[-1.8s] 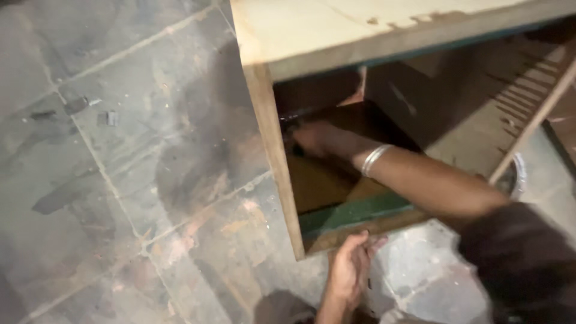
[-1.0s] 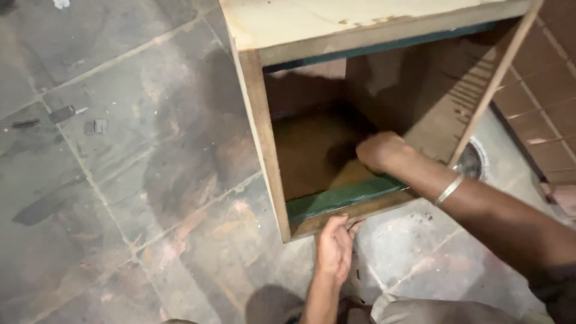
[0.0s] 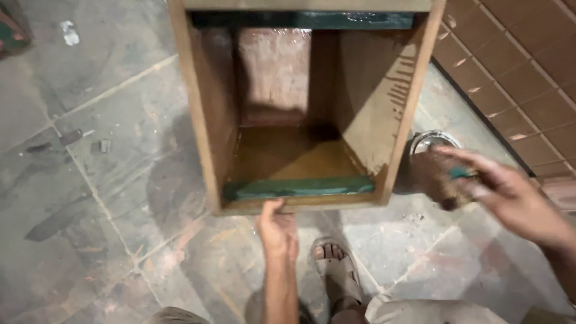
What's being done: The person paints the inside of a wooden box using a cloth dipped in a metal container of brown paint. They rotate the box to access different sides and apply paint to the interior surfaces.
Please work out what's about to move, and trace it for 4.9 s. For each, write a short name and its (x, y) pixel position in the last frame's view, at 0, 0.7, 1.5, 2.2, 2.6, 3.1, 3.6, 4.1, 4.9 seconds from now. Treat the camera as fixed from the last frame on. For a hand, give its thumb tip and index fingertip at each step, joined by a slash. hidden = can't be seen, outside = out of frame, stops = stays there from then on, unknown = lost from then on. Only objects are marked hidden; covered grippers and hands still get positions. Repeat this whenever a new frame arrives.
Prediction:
open wooden box with green strips: (301, 95) (301, 52) (269, 38) (286, 32) (280, 62) (272, 115) (316, 117) (303, 126) (317, 132)
paint-soaked cloth: (445, 178) (424, 158) (458, 164) (455, 156) (456, 155) (495, 187) (348, 197) (308, 214) (304, 221)
left hand: (280, 200)/(276, 193) (199, 42)/(184, 22) (245, 95)/(239, 119) (291, 59)/(287, 68) (291, 138)/(288, 139) (304, 220)/(307, 213) (328, 224)/(327, 210) (253, 249)/(286, 206) (246, 239)/(289, 203)
right hand: (456, 185)/(437, 155) (425, 161)/(424, 157) (461, 154)/(451, 154) (457, 151)/(449, 152) (451, 157)/(452, 153) (507, 178)/(490, 170) (365, 212)/(332, 180) (320, 223)/(282, 221) (325, 233)/(289, 220)

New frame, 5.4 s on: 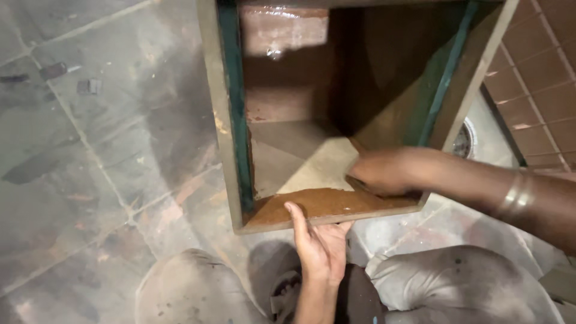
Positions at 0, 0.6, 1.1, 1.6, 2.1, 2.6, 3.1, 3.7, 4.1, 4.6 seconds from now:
open wooden box with green strips: (337, 103) (349, 100) (349, 101) (336, 110) (336, 110) (332, 106) (341, 106) (345, 105) (361, 113) (349, 104)
paint-soaked cloth: (360, 183) (343, 159) (321, 121) (255, 120) (260, 116) (265, 183) (277, 183) (294, 126) (306, 171) (321, 159)
left hand: (285, 205)/(314, 180) (288, 205)/(311, 183) (294, 208)/(317, 193) (298, 211)/(314, 194) (294, 208)/(309, 191) (296, 211)/(303, 191) (280, 234)/(314, 188) (296, 230)/(318, 197) (296, 229)/(320, 204) (294, 211)/(317, 189)
right hand: (365, 187)/(346, 180) (356, 170)/(351, 170) (311, 135)/(310, 136) (238, 119)/(240, 122) (258, 130)/(254, 130) (279, 184)/(256, 182) (296, 181)/(288, 183) (296, 127)/(278, 119) (316, 180)/(310, 168) (330, 173)/(324, 163)

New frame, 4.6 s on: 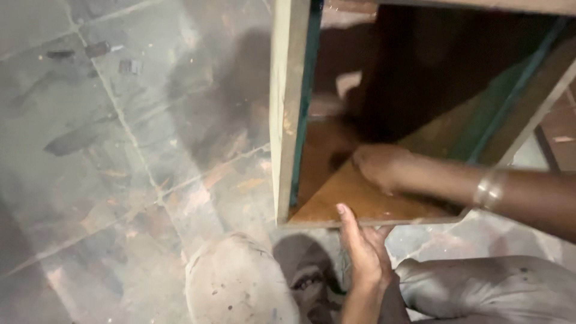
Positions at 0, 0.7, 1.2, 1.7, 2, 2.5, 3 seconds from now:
open wooden box with green strips: (405, 108) (395, 100) (372, 103) (352, 97) (355, 88) (379, 90) (400, 93)
paint-soaked cloth: (360, 162) (332, 172) (556, 176) (464, 153) (506, 164) (563, 183) (310, 105)
left hand: (338, 212)/(358, 192) (326, 220)/(342, 194) (364, 198)/(370, 188) (366, 191)/(359, 180) (371, 186)/(372, 176) (374, 187)/(378, 178) (374, 194)/(369, 198)
right hand: (370, 177)/(362, 166) (353, 178)/(334, 170) (562, 185)/(537, 159) (467, 150)/(464, 142) (523, 165)/(510, 154) (570, 194)/(557, 174) (313, 114)/(306, 104)

